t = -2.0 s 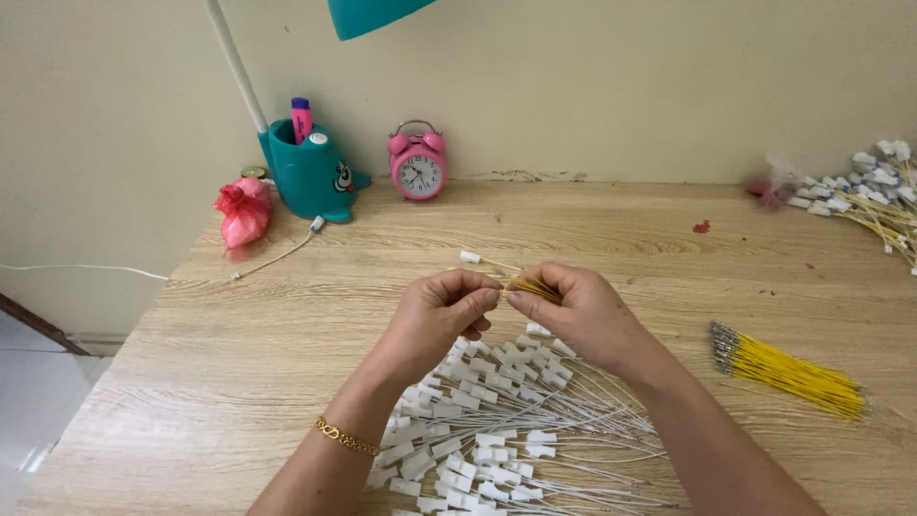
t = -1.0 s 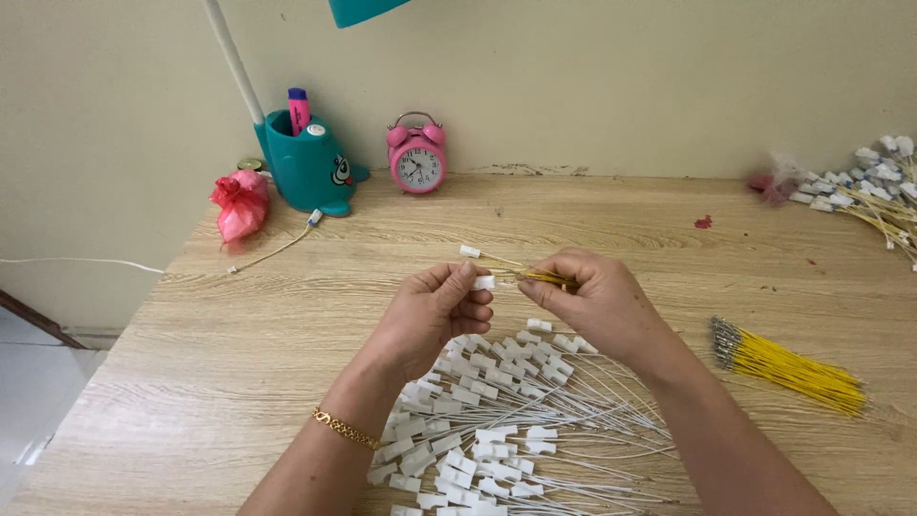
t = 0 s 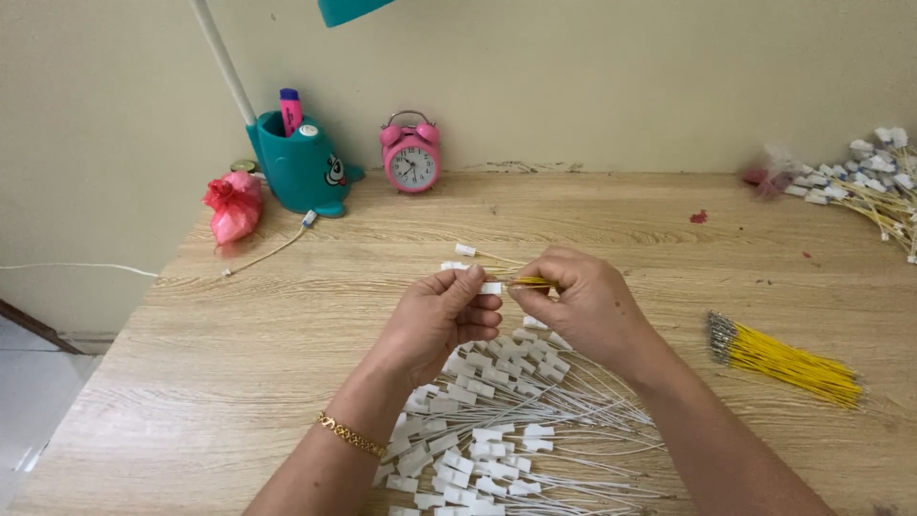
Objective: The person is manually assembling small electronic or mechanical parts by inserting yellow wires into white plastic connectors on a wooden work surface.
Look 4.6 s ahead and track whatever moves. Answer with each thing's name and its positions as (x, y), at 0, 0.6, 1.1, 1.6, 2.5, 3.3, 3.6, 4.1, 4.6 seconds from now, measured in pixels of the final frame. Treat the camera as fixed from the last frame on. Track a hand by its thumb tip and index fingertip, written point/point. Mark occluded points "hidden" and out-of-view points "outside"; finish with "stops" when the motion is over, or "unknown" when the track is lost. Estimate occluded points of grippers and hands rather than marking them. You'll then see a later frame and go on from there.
thin bunch of yellow wires: (534, 282) (541, 280) (631, 202) (587, 230) (565, 251) (543, 279) (550, 268) (544, 272) (538, 280)
white connector with wire: (491, 288) (505, 282) (486, 265) (480, 271) hidden hidden hidden hidden hidden
white connector with wire: (533, 322) (533, 322) (533, 322) (525, 319) (507, 312) (490, 290) (488, 287) (492, 289) (498, 292)
left hand: (478, 265)/(487, 287) (489, 262)/(491, 283) (481, 250)/(473, 241) (542, 333)/(535, 328) (501, 319)/(510, 306) (486, 290)/(490, 278) (479, 287)/(485, 275) (481, 287)/(487, 276) (486, 290)/(492, 281)
right hand: (516, 297)/(509, 289) (518, 296)/(515, 295) (618, 199)/(612, 214) (577, 232)/(576, 256) (547, 256)/(543, 270) (514, 304)/(514, 299) (525, 284)/(523, 282) (521, 292)/(522, 297) (514, 289)/(520, 296)

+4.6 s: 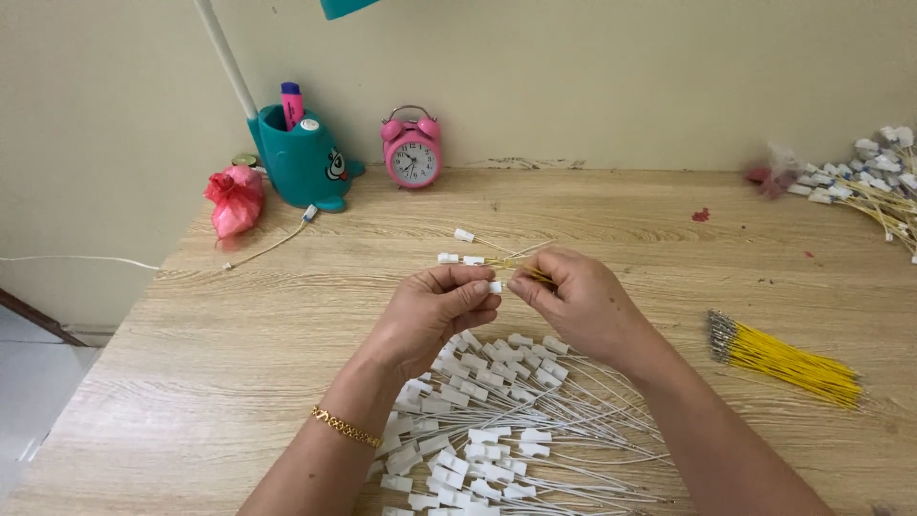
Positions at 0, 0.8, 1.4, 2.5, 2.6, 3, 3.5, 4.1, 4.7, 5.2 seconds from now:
thin bunch of yellow wires: (537, 275) (615, 221) (618, 200) (543, 270) (548, 268) (555, 264) (554, 265) (543, 272) (542, 270) (596, 218)
white connector with wire: (496, 287) (482, 261) (498, 261) hidden hidden hidden hidden hidden hidden hidden
white connector with wire: (556, 345) (556, 345) (585, 346) (508, 277) (508, 281) (488, 269) (499, 273) (504, 280) (509, 280) (476, 254)
left hand: (485, 285)/(491, 276) (475, 249)/(472, 238) (564, 355)/(570, 344) (511, 277)/(510, 268) (504, 277)/(507, 266) (478, 270)/(484, 260) (486, 272)/(491, 263) (492, 278)/(495, 270) (497, 280)/(496, 274) (481, 247)/(481, 237)
right hand: (513, 284)/(519, 291) (603, 206)/(584, 225) (611, 192)/(599, 212) (518, 279)/(511, 272) (524, 279)/(518, 275) (539, 278)/(531, 283) (536, 279)/(528, 283) (528, 285)/(521, 285) (528, 276)/(532, 286) (587, 215)/(577, 233)

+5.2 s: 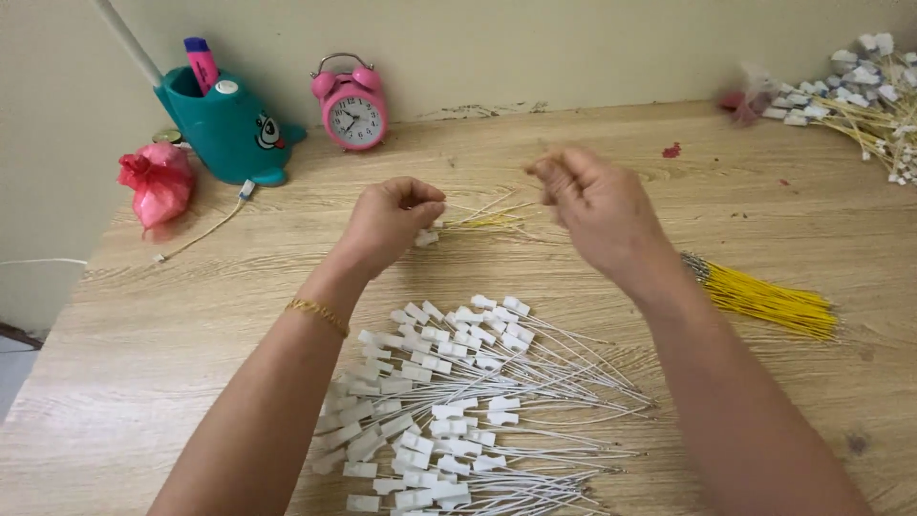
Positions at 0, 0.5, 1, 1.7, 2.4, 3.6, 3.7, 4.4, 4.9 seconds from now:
thin bunch of yellow wires: (553, 166) (525, 187) (491, 228) (476, 237) (487, 241) (491, 243) (490, 243) (480, 245) (559, 154)
white connector with wire: (483, 302) (487, 303) (438, 263) (440, 249) (441, 255) (439, 255) (440, 256) (452, 253) (431, 207)
left hand: (439, 210)/(439, 200) (482, 332)/(477, 318) (455, 272)/(454, 244) (447, 245)/(451, 242) (442, 250)/(448, 244) (440, 252)/(445, 235) (441, 254)/(446, 238) (452, 252)/(454, 230) (430, 223)/(430, 198)
right hand: (543, 164)/(535, 186) (522, 187)/(517, 197) (484, 229)/(469, 226) (469, 244)/(462, 253) (472, 259)/(471, 256) (475, 258)/(481, 257) (471, 260)/(480, 258) (468, 254)/(479, 256) (552, 157)/(544, 158)

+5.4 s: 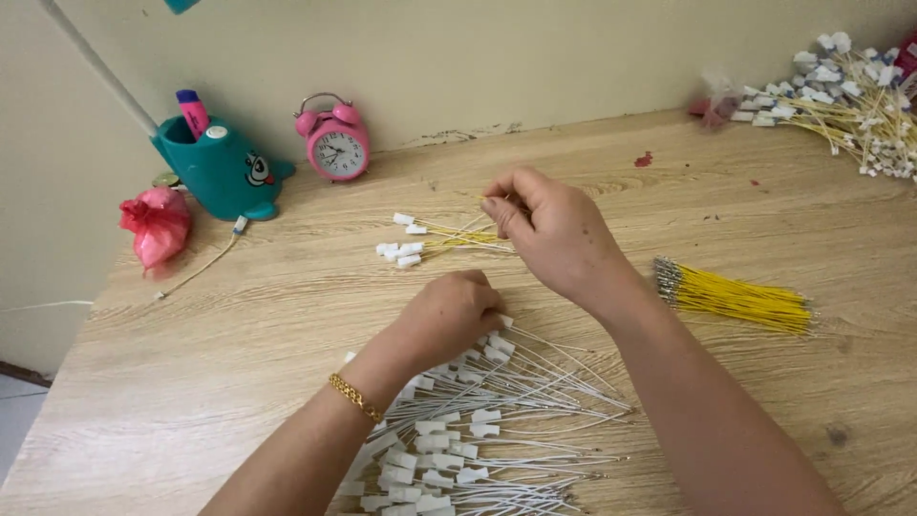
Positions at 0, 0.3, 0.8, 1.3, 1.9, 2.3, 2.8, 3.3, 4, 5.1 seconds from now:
thin bunch of yellow wires: (494, 202) (477, 234) (453, 252) hidden hidden hidden hidden hidden hidden hidden
thick bunch of yellow wires: hidden hidden hidden hidden hidden hidden hidden hidden (698, 285) (609, 228)
white connector with wire: (503, 320) (494, 304) (416, 263) (413, 262) (416, 263) (422, 265) (431, 271) (425, 232) hidden hidden
left hand: (501, 323)/(499, 317) (495, 309)/(498, 298) (416, 263)/(419, 249) (411, 260)/(419, 246) (413, 261)/(423, 247) (419, 264)/(428, 248) (429, 269)/(436, 256) (426, 232)/(428, 217) (463, 308)/(461, 286) (474, 315)/(478, 308)
right hand: (495, 204)/(487, 206) (471, 237)/(463, 238) (455, 262)/(446, 263) (453, 260)/(451, 262) (453, 257)/(457, 265) (455, 262)/(459, 269) (447, 267)/(455, 274) (533, 208)/(531, 204) (684, 281)/(685, 278) (604, 261)/(600, 245)

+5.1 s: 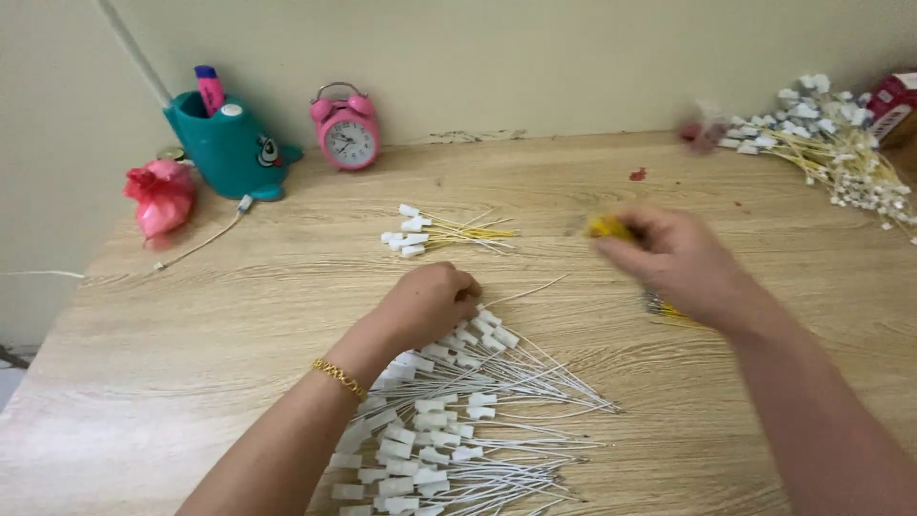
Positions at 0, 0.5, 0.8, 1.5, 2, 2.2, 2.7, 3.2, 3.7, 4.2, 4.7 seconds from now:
thick bunch of yellow wires: (609, 228) (486, 226) (483, 216) (484, 234) (485, 237) (486, 237) (483, 239) (481, 243) (476, 253) stops
white connector with wire: (477, 307) (474, 304) (472, 303) (432, 259) (432, 258) (436, 259) (434, 257) (434, 261) (445, 268) stops
left hand: (473, 306)/(475, 300) (481, 305)/(483, 302) (467, 308)/(475, 302) (437, 277)/(439, 251) (436, 261)/(438, 243) (434, 260)/(440, 245) (427, 262)/(436, 246) (429, 264)/(439, 247) (439, 272)/(445, 257) stops
right hand: (603, 259)/(600, 244) (471, 242)/(472, 249) (463, 225)/(467, 237) (470, 258)/(479, 268) (470, 262)/(473, 262) (472, 260)/(470, 258) (472, 259)/(474, 267) (475, 263)/(486, 275) (467, 269)/(482, 278) (465, 270)/(474, 270) (461, 272)/(472, 271)

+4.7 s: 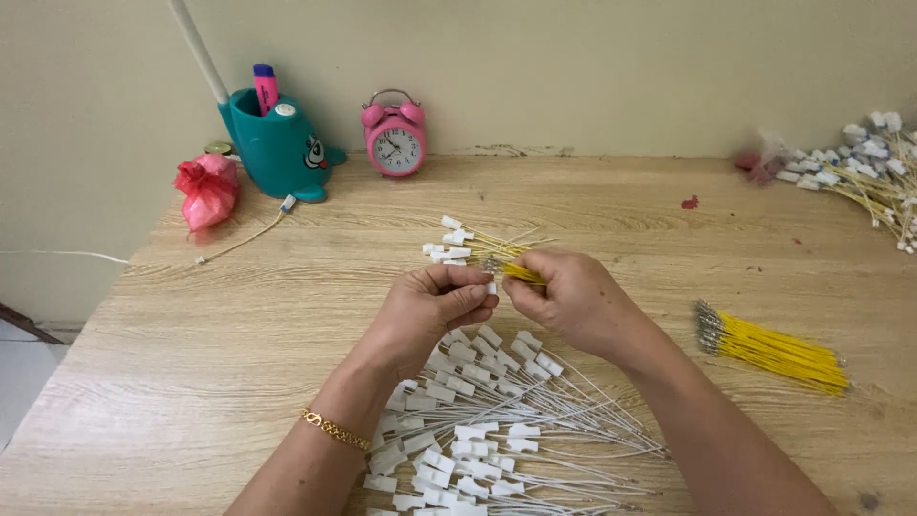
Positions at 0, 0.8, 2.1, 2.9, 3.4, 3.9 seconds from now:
thick bunch of yellow wires: (520, 272) (658, 152) (512, 273) (526, 260) stops
left hand: (484, 287)/(488, 278) (503, 313)/(507, 309) (489, 281)/(489, 271) (478, 282)/(481, 266) (473, 285)/(476, 262) (471, 283)/(472, 262)
right hand: (508, 292)/(518, 292) (641, 165)/(623, 173) (506, 286)/(510, 297) (518, 282)/(516, 288) stops

